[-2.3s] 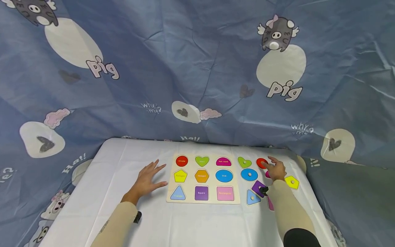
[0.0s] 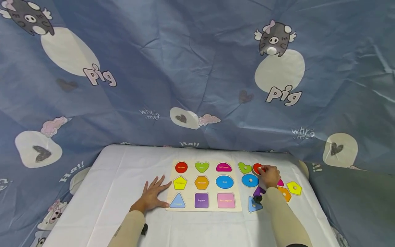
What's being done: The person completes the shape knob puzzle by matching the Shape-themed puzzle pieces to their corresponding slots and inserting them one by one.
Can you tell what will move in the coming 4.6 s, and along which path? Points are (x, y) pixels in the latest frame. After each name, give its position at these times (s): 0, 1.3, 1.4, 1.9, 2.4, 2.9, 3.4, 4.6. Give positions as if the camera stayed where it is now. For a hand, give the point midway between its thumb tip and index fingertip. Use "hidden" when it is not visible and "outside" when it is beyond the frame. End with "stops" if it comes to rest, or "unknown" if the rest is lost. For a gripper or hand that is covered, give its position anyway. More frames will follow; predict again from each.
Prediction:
red circle puzzle piece: (259, 169) (227, 168) (224, 168) (212, 167) (195, 167) (184, 166) (180, 167) (181, 167)
right hand: (257, 169) (224, 168) (220, 167) (208, 166) (191, 166) (181, 165) (177, 166) (190, 164)

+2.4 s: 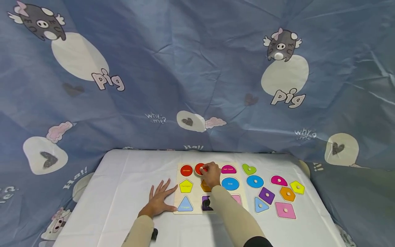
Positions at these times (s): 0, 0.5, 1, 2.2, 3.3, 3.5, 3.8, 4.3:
red circle puzzle piece: (201, 169) (190, 169) (186, 170) stops
right hand: (197, 169) (186, 168) (182, 169) (195, 167) (234, 168) (239, 167) (245, 168) (247, 170)

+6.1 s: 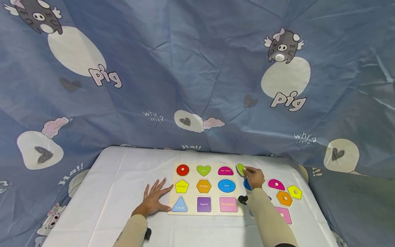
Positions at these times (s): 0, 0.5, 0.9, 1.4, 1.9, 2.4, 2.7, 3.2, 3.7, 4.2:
green heart puzzle piece: (242, 170) (234, 168) (221, 169) (211, 172) (206, 172) (203, 170) stops
right hand: (240, 169) (232, 167) (220, 168) (210, 170) (204, 170) (200, 170) (200, 170) (199, 169) (205, 170) (221, 169)

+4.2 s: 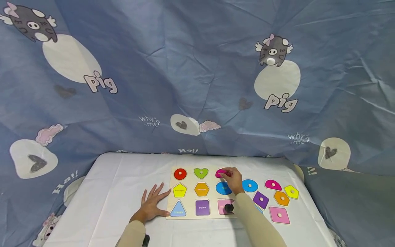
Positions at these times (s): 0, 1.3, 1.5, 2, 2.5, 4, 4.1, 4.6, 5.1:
magenta semicircle puzzle piece: (273, 185) (273, 185) (274, 184) (274, 185) (273, 184) (246, 175) (244, 174) (233, 172) (226, 172)
right hand: (218, 172) (268, 182) (269, 185) (269, 185) (270, 185) (244, 175) (241, 174) (230, 172) (223, 172)

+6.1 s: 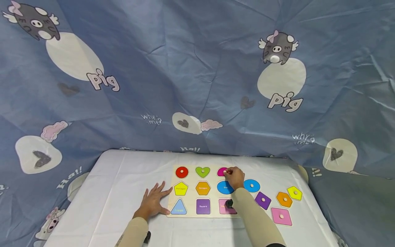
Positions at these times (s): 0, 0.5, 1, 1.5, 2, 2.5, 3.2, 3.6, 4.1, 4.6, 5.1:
yellow pentagon puzzle piece: (294, 193) (294, 193) (294, 193) (294, 193) (294, 193) (294, 193) (294, 193) (295, 192) (287, 189) (271, 186) (253, 186)
right hand: (221, 172) (222, 172) (236, 172) (259, 175) (274, 181) (290, 189) (292, 193) (293, 192) (283, 188) (268, 186) (250, 185)

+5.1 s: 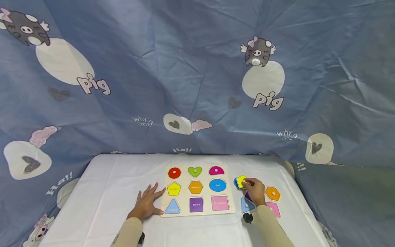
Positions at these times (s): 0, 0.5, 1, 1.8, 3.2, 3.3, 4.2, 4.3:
yellow pentagon puzzle piece: (243, 182) (226, 183) (213, 183) (192, 184) (173, 189) stops
right hand: (240, 181) (222, 182) (210, 183) (188, 184) (168, 189) (168, 189) (197, 178) (202, 178)

